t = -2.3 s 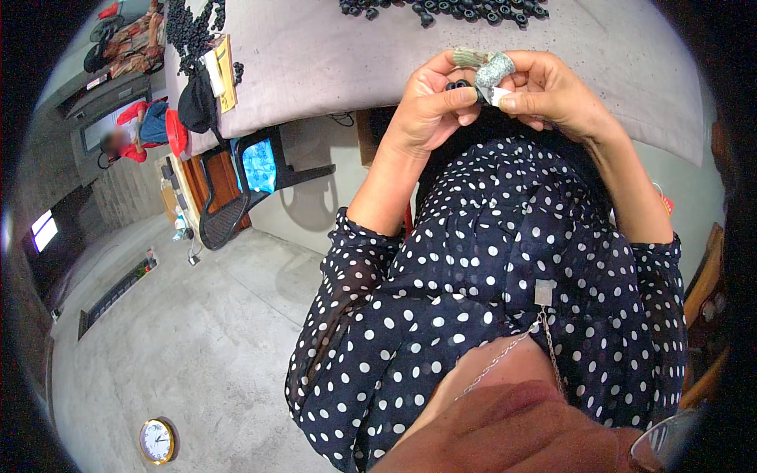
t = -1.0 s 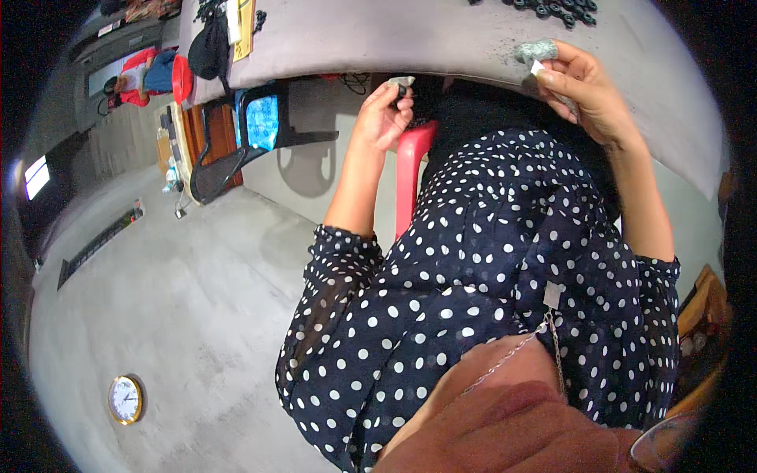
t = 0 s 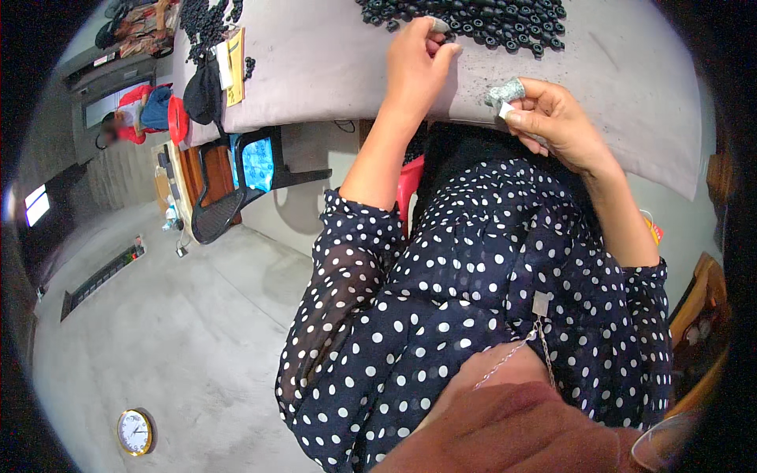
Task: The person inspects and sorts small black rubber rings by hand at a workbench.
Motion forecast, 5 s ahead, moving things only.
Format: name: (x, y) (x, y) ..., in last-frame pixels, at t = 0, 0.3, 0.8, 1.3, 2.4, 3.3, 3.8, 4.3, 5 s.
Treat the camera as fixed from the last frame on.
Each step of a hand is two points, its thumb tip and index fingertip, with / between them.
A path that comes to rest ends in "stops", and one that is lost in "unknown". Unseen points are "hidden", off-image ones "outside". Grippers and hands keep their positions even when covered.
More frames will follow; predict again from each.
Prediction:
small white-handled trimming knife: (506, 111) (511, 97) (501, 113) (497, 128) (498, 129) (502, 110) (508, 96) (502, 114) (502, 118)
small black rubber ring: hidden (464, 75) (475, 98) (476, 107) (478, 114) hidden hidden hidden hidden
small black rubber ring: hidden hidden hidden hidden hidden hidden (443, 45) (478, 95) (479, 103)
left hand: (456, 48)/(441, 34) (459, 71)/(467, 63) (466, 90)/(474, 78) (461, 98)/(474, 82) (470, 106)/(479, 84) (445, 27)/(442, 26) (446, 47)/(449, 43) (472, 96)/(468, 72) (473, 98)/(479, 76)
right hand: (507, 114)/(500, 112) (511, 100)/(503, 95) (503, 115)/(490, 99) (496, 132)/(480, 111) (498, 129)/(483, 117) (501, 110)/(498, 111) (506, 100)/(502, 97) (503, 117)/(489, 101) (502, 122)/(485, 105)

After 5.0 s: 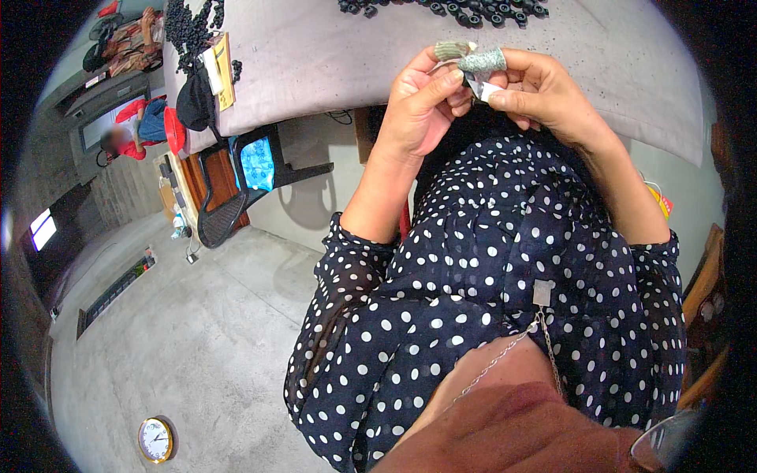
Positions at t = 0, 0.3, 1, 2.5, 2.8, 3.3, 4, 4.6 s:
small white-handled trimming knife: (490, 92) (490, 90) (491, 94) (493, 77) (490, 71) (488, 79) (486, 87) (485, 90)
small black rubber rings: hidden hidden hidden hidden (410, 43) (460, 74) stops
left hand: (458, 75)/(462, 52) (460, 77)/(466, 55) (459, 77)/(465, 60) (451, 21)/(443, 10) (444, 37)/(439, 28) (456, 65)/(470, 56) (442, 71)/(452, 68) (446, 72)/(457, 68)
right hand: (490, 97)/(471, 81) (490, 94)/(476, 83) (492, 95)/(475, 83) (494, 78)/(484, 73) (491, 73)/(478, 67) (487, 79)/(472, 62) (486, 89)/(472, 71) (485, 92)/(469, 75)

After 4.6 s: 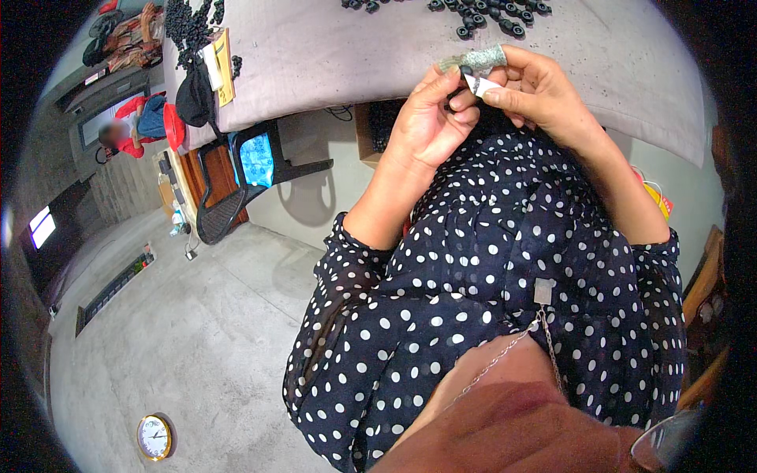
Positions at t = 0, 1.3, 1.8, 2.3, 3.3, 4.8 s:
small black rubber rings: (464, 73) (465, 88) (462, 89) (464, 88) (464, 88) (472, 96)
left hand: (448, 69)/(459, 66) (455, 79)/(456, 75) (448, 76)/(459, 76) (452, 80)/(460, 76) (454, 83)/(451, 75) (463, 95)/(460, 78)
right hand: (488, 90)/(471, 73) (492, 101)/(474, 92) (487, 103)/(468, 86) (483, 103)/(466, 87) (490, 103)/(477, 97) (493, 104)/(479, 94)

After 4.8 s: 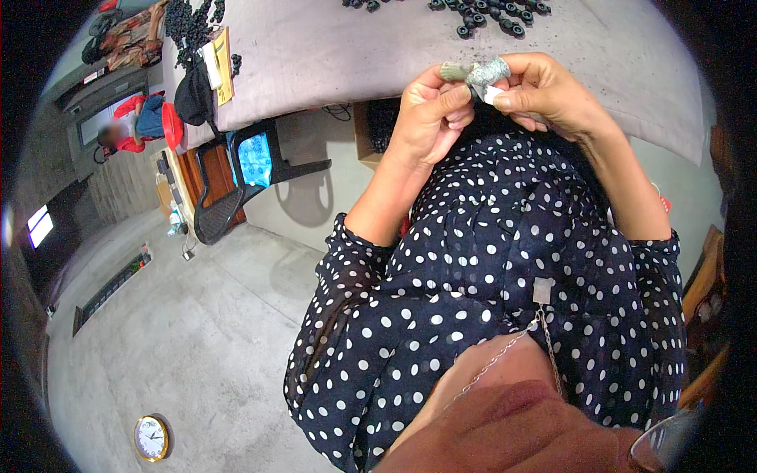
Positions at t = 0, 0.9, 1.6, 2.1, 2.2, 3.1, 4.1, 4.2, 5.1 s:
small white-handled trimming knife: (493, 96) (496, 84) (492, 72) (491, 76) (491, 76) (493, 96) (493, 98) (494, 91) (495, 104)
small black rubber ring: hidden hidden (469, 61) (465, 65) (468, 69) (473, 81) (470, 91) (472, 88) (474, 95)
left hand: (464, 92)/(461, 75) (446, 7)/outside (471, 68)/(467, 57) (455, 68)/(461, 61) (459, 72)/(465, 62) (460, 78)/(472, 58) (458, 90)/(472, 66) stops
right hand: (495, 101)/(480, 92) (496, 87)/(485, 81) (493, 74)/(480, 57) (491, 79)/(481, 66) (491, 80)/(482, 68) (497, 100)/(476, 80) (495, 99)/(474, 85) (496, 97)/(476, 85) (497, 108)/(474, 89)

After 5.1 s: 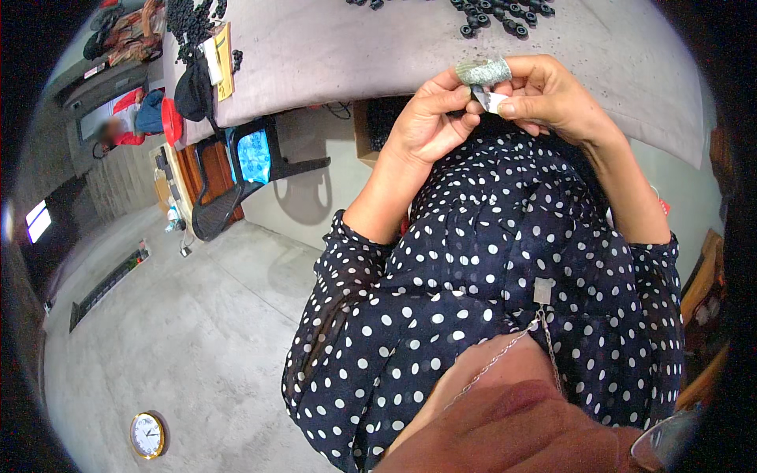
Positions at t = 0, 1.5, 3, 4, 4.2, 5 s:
small white-handled trimming knife: (497, 103) (526, 46) (496, 85) (494, 77) (498, 70) (507, 56)
left hand: (461, 90)/(476, 70) (447, 73)/(443, 67) (449, 56)/(466, 60) (453, 59)/(460, 66) (449, 56)/(458, 63) outside
right hand: (499, 107)/(476, 87) (527, 48)/(512, 40) (494, 87)/(480, 68) (494, 83)/(480, 77) (499, 72)/(486, 67) (506, 60)/(498, 52)

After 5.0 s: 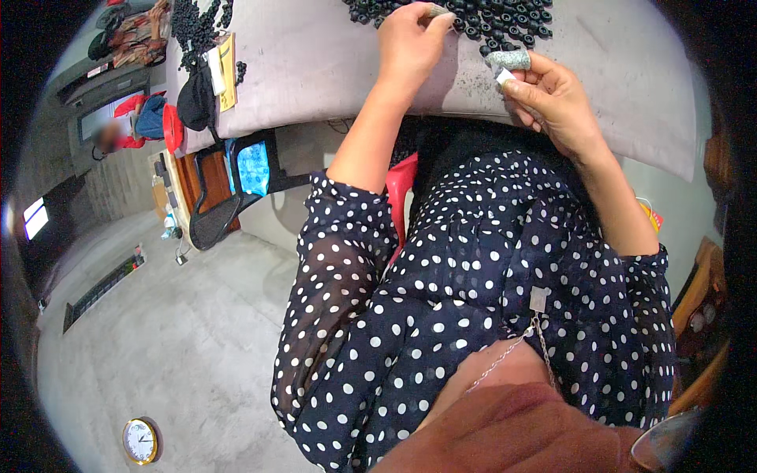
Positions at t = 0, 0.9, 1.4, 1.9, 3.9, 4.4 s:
small white-handled trimming knife: (505, 78) (495, 100) (493, 108) (492, 110) (495, 104) (525, 59)
small black rubber ring: hidden (469, 85) (473, 93) (470, 99) (476, 102) hidden
left hand: (456, 18)/(448, 14) (457, 84)/(465, 72) (461, 91)/(465, 77) (457, 94)/(465, 79) (460, 95)/(468, 82) (476, 35)/(463, 26)
right hand: (504, 82)/(497, 74) (497, 104)/(484, 79) (494, 115)/(477, 92) (491, 115)/(477, 97) (497, 107)/(483, 95) (527, 59)/(516, 57)

